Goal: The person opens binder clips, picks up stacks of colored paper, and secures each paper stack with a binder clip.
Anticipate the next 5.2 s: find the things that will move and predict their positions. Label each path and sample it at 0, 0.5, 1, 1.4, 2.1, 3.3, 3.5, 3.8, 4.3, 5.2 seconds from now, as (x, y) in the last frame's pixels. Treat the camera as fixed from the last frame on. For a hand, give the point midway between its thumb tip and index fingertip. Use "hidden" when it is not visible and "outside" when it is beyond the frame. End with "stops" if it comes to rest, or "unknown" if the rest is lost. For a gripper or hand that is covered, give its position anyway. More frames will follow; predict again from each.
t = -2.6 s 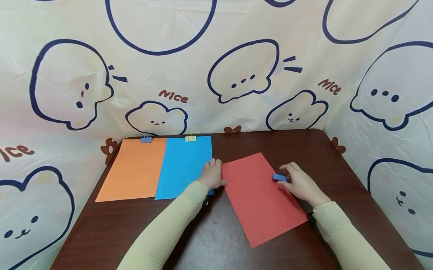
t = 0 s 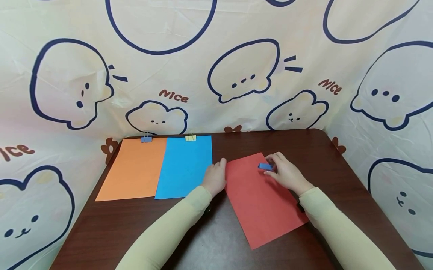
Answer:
red paper stack: (264, 197) (264, 198) (265, 199) (264, 200) (259, 204) (256, 206) (256, 205) (255, 207) (255, 208) (253, 210)
blue binder clip: (265, 167) (263, 166) (260, 166) (255, 166) (252, 161) (246, 161) (245, 161) (245, 163) (245, 165) (246, 167)
right hand: (262, 166) (260, 166) (256, 166) (251, 165) (249, 160) (243, 158) (242, 159) (242, 160) (242, 162) (243, 165)

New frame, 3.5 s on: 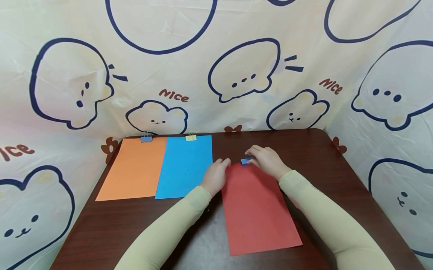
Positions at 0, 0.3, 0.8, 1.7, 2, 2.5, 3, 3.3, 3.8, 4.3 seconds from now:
red paper stack: (256, 205) (256, 207) (255, 208) (253, 210) (250, 211) stops
blue binder clip: (246, 161) (246, 162) (245, 165) (246, 167) (247, 168) (247, 168) stops
right hand: (242, 159) (242, 160) (242, 162) (243, 164) (243, 165) (242, 162) (246, 162) (249, 168) (244, 189) (241, 204)

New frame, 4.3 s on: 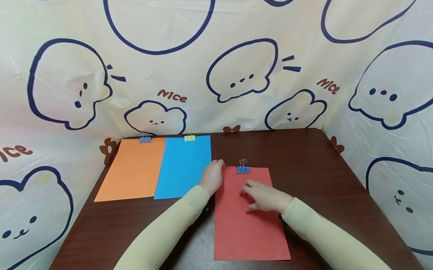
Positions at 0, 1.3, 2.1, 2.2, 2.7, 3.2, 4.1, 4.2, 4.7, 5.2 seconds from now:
red paper stack: (249, 212) (248, 212) (248, 210) (247, 208) (246, 199) (243, 187) (242, 179) (242, 179) (240, 174) (239, 170)
blue binder clip: (244, 170) (244, 170) (241, 168) (241, 167) (240, 161) (238, 152) (237, 147) (237, 146) (236, 144) (235, 141)
left hand: (218, 169) (211, 174) (208, 180) stops
right hand: (240, 204) (240, 210) (239, 218) (238, 216) (238, 207) (236, 193) (235, 185) (234, 185) (233, 181) (232, 176)

